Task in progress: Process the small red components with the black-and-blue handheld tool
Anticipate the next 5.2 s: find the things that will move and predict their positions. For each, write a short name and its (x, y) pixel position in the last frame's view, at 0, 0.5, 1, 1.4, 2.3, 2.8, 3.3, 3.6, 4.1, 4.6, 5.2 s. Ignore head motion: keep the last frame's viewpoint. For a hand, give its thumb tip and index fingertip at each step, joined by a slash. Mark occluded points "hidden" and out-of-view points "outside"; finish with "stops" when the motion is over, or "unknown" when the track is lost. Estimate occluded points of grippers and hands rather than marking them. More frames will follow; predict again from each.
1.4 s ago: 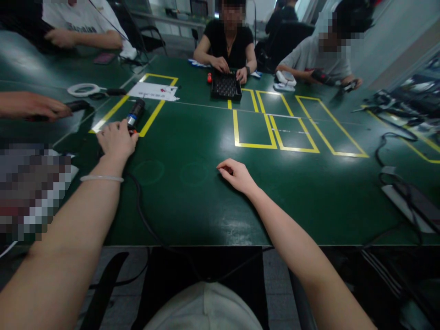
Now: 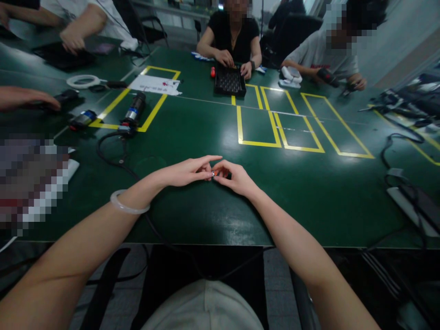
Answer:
black-and-blue corded electric screwdriver: (133, 114) (133, 114) (133, 114) (133, 114) (172, 129) (189, 136) (219, 149) (223, 150) (223, 146) (174, 119) (142, 112)
small red component: (214, 172) (214, 168) (217, 166) (217, 166) (219, 165) (220, 164) (220, 168) (217, 168) (216, 164) (178, 145) (138, 126)
left hand: (212, 176)/(223, 158) (213, 174)/(215, 164) (215, 168)/(215, 166) (216, 166)/(214, 169) unknown
right hand: (215, 178)/(213, 173) (218, 172)/(216, 168) (218, 172)/(219, 163) (218, 172)/(217, 167) (221, 169)/(220, 165) (221, 169)/(221, 165) (220, 171)/(221, 168) stops

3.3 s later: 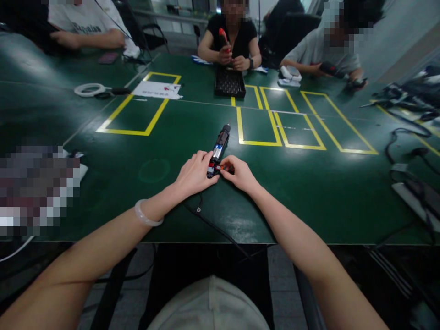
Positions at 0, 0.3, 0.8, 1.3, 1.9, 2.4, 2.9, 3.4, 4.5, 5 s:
black-and-blue corded electric screwdriver: (219, 149) (223, 150) (223, 147) (176, 122) (145, 116) stops
small red component: (221, 168) (218, 168) (217, 165) (180, 147) (141, 130) (178, 128) (220, 166) stops
left hand: (216, 175)/(215, 155) (218, 175)/(215, 154) (217, 167)/(212, 148) (179, 138)/(167, 126) (147, 136)/(135, 126) (180, 131)/(180, 131) (222, 169)/(227, 161) (220, 174)/(223, 154) (221, 167)/(219, 167) (218, 163)/(217, 167)

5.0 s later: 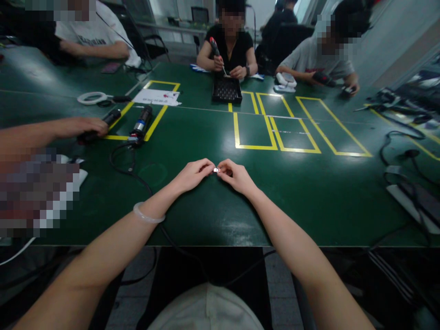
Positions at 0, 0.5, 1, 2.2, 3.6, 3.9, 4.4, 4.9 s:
black-and-blue corded electric screwdriver: (141, 125) (143, 121) (151, 126) (220, 153) (148, 125) (147, 124) (146, 125) (145, 129)
small red component: (217, 170) (216, 171) (216, 171) (218, 171) hidden (148, 140) (147, 137) (171, 134)
left hand: (214, 168)/(213, 171) (157, 139)/(140, 127) (157, 148)/(146, 135) (215, 177)/(213, 158) (152, 141)/(139, 134) (152, 143)/(141, 134) (149, 139)/(140, 137) (170, 134)/(171, 133)

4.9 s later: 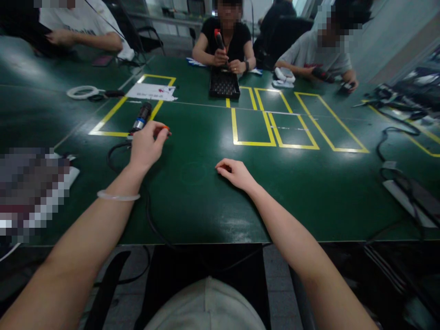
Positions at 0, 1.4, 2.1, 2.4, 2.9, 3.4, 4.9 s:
small red component: (167, 129) (215, 171) stops
left hand: (165, 130)/(167, 128) (214, 174)/(220, 159) (215, 173)/(213, 169) (214, 169)/(214, 169) (214, 165)/(212, 173) (213, 165)/(211, 173) (182, 148)/(185, 145)

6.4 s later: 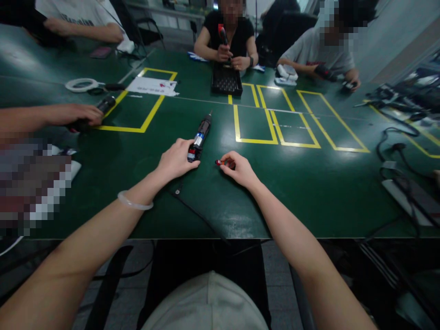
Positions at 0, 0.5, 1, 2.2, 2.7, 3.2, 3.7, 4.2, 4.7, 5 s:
black-and-blue corded electric screwdriver: (199, 138) (223, 150) (221, 150) (221, 150) (223, 150) (223, 149) (221, 148) (174, 120) (151, 109) (149, 109)
small red component: (219, 162) (220, 164) (219, 166) (218, 168) (215, 167) (216, 165) (212, 164) (173, 134) (152, 124) (151, 123)
left hand: (199, 162)/(195, 142) (215, 175)/(216, 153) (215, 174)/(216, 154) (216, 173)/(215, 153) (216, 172)/(215, 154) (218, 170)/(215, 153) (214, 168)/(212, 149) (179, 136)/(168, 124) (160, 122)/(148, 117) (160, 124)/(148, 119)
right hand: (221, 167)/(222, 164) (222, 169)/(225, 165) (220, 172)/(224, 168) (221, 170)/(216, 169) (221, 170)/(215, 170) (227, 166)/(219, 162) (231, 163)/(224, 160) (229, 163)/(223, 162) stops

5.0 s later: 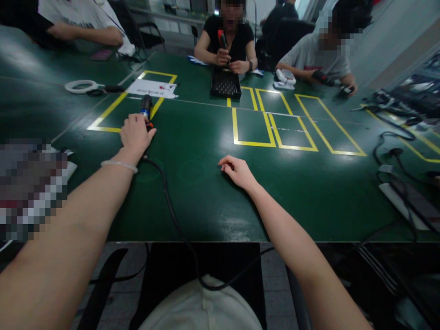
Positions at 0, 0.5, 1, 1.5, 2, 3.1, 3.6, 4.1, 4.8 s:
black-and-blue corded electric screwdriver: (145, 111) (143, 112) (143, 112) (143, 112) (143, 112) (143, 112) (143, 112) (147, 115) (209, 147)
small red component: (150, 125) (150, 118) (220, 165) (216, 164) (217, 164) stops
left hand: (159, 126)/(147, 121) (156, 120)/(152, 119) (220, 163)/(224, 154) (213, 166)/(214, 161) (215, 166)/(214, 163) (218, 166)/(217, 162) (165, 125)/(144, 109) (160, 133)/(149, 123) (212, 170)/(208, 152)
right hand: (226, 166)/(219, 167) (225, 166)/(219, 167) (215, 171)/(216, 164) (215, 168)/(218, 164) (216, 169)/(217, 163) (218, 167)/(221, 164) stops

